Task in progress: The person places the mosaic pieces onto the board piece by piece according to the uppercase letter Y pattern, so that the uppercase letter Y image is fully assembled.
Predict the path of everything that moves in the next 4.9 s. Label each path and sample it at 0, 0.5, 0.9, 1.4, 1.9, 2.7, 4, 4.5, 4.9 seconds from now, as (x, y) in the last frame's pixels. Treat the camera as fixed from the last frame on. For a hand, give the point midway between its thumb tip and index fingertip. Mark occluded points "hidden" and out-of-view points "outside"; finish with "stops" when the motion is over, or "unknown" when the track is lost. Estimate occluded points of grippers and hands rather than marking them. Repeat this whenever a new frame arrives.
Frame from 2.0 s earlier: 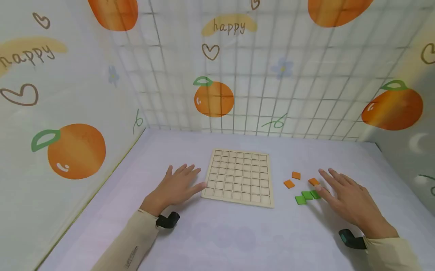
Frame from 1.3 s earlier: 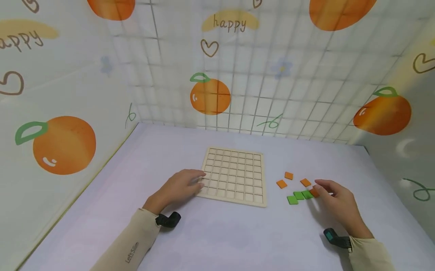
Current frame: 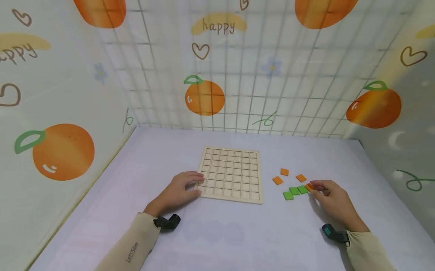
green square mosaic tile: (302, 190) (302, 190) (299, 189) (300, 188) (301, 188) (303, 184) (255, 170) (248, 169) (240, 172)
right hand: (309, 186) (302, 186) (298, 188) (298, 188) (298, 187) (299, 184) (255, 168) (247, 168) (239, 171)

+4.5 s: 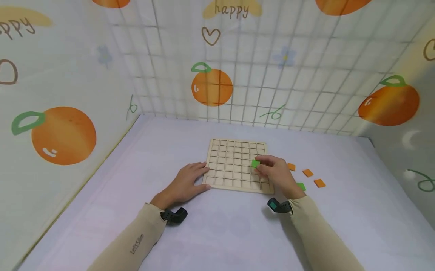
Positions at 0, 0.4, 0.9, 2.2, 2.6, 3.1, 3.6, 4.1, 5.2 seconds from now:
green square mosaic tile: (256, 163) (247, 166) (243, 170) (240, 174) stops
right hand: (254, 162) (246, 165) (241, 169) (238, 173) stops

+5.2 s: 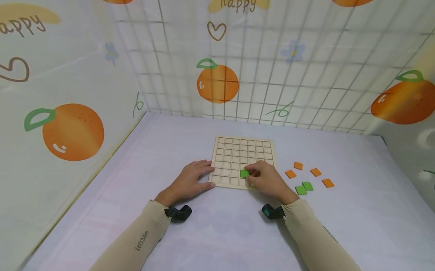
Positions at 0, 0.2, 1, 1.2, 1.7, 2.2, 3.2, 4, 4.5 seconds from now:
right hand: (244, 174) (244, 174) (244, 173) (244, 173) (245, 173) (245, 172) (250, 169) (292, 167) (307, 170)

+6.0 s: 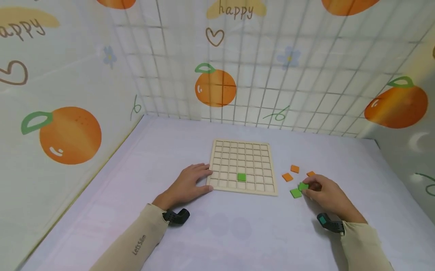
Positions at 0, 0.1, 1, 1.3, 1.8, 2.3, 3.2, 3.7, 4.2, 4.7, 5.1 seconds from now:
green square mosaic tile: (303, 187) (304, 185) (304, 178) (301, 174) (293, 170) (274, 160) (254, 163) (248, 165) (246, 166) stops
right hand: (300, 188) (301, 186) (303, 177) (300, 172) (291, 168) (273, 159) (253, 161) (247, 164) (244, 166) stops

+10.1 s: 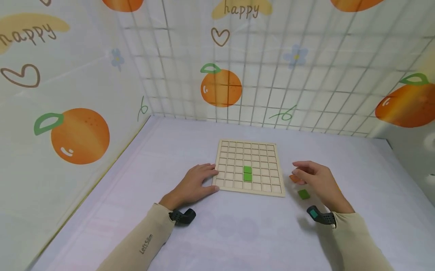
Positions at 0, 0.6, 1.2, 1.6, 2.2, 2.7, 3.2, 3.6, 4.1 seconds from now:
green square mosaic tile: (304, 194) (304, 194) (304, 194) (302, 194) (302, 194) (301, 193) (301, 187) (303, 183) (304, 182)
right hand: (291, 167) (304, 178) (300, 191) (299, 193) (299, 193) (299, 190) (301, 184) (303, 179) (302, 177)

